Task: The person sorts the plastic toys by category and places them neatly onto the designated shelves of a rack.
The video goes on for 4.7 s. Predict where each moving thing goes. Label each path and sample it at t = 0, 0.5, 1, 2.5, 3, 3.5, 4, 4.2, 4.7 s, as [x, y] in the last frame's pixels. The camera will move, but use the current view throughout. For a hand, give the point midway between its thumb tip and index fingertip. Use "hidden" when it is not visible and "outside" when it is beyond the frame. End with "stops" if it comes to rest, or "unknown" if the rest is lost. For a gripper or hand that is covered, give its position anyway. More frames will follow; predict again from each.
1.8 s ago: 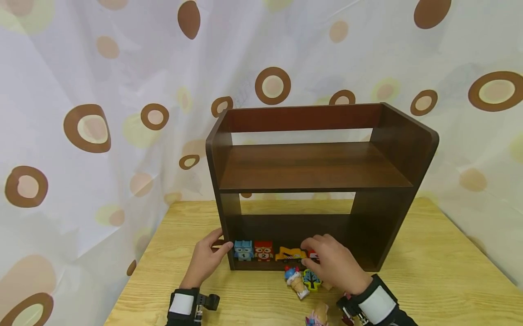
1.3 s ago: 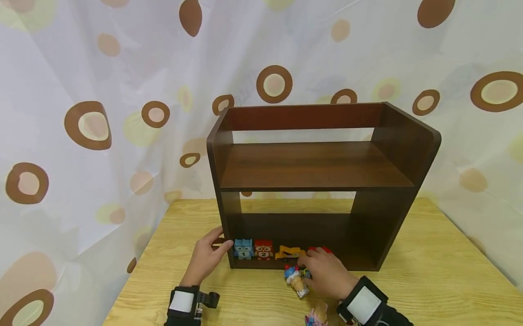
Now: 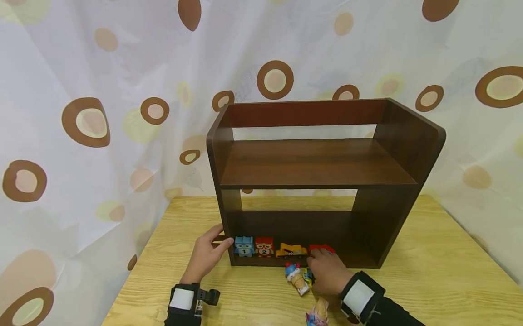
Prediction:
yellow-green tree toy: [308, 275] [309, 282] [309, 284] [328, 250] [354, 226] [349, 239] [347, 247] [346, 247] [343, 250]
right hand: [316, 272] [313, 278] [313, 281] [329, 245] [355, 222] [352, 233] [349, 240] [348, 241] [347, 245]

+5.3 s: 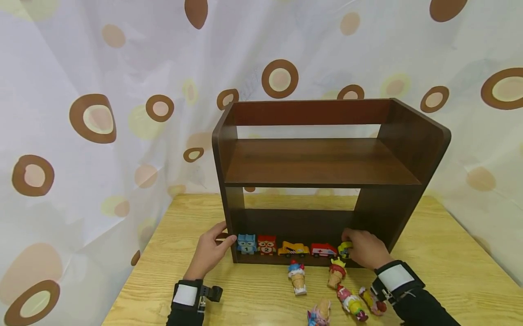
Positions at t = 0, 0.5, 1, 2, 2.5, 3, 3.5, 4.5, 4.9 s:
blue and white ice cream toy with red hat: [297, 278] [297, 278] [297, 278] [289, 277] [291, 280] [301, 276] [305, 275] [311, 274] [303, 259]
right hand: [348, 243] [342, 233] [319, 242] [292, 270] [295, 277] [301, 274] [302, 270] [304, 267] [299, 251]

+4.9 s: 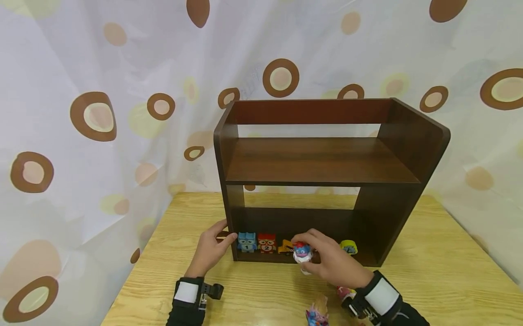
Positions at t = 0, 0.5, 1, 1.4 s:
blue and white ice cream toy with red hat: [303, 256] [286, 194] [264, 154] [250, 144]
right hand: [299, 249] [287, 190] [268, 149] [255, 140]

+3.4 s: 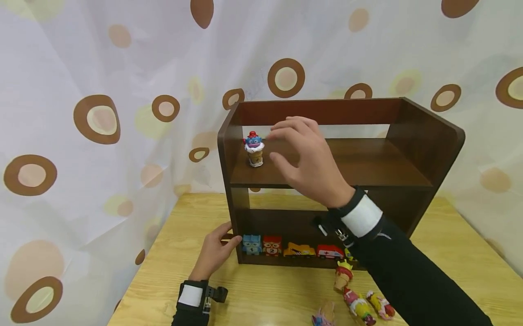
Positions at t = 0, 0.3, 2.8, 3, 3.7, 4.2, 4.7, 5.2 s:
blue and pink ice cream toy with glasses: [324, 316] [324, 316] [316, 325] [318, 325] [326, 274] [327, 244] [317, 219] [301, 168]

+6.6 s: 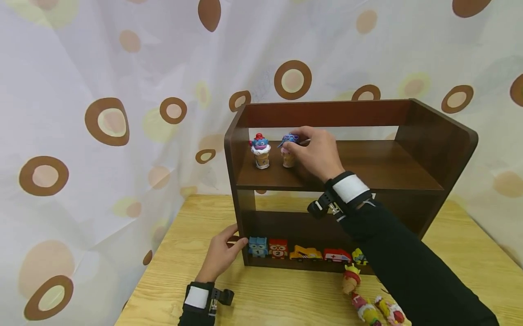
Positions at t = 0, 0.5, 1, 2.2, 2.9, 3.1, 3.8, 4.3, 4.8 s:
right hand: [293, 140] [288, 142] [301, 138] [350, 184] [340, 246] [346, 259] [357, 271] [356, 280] [349, 278]

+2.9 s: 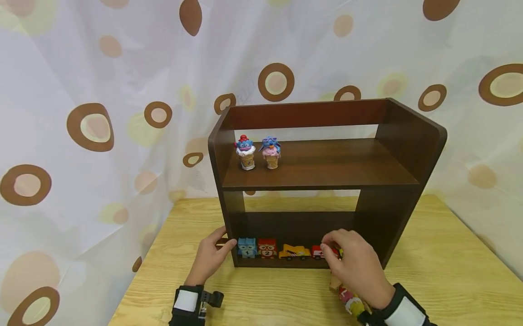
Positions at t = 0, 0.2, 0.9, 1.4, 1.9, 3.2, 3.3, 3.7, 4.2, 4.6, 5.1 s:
red ice cream toy with yellow top: [335, 283] [335, 283] [335, 272] [331, 276] [329, 274] [327, 276] [328, 274] [326, 278] [325, 274] [322, 251] [327, 204]
right hand: [326, 242] [332, 254] [344, 266] [342, 275] [336, 273] [332, 269] [332, 268] [331, 272] [330, 267] [332, 244] [339, 194]

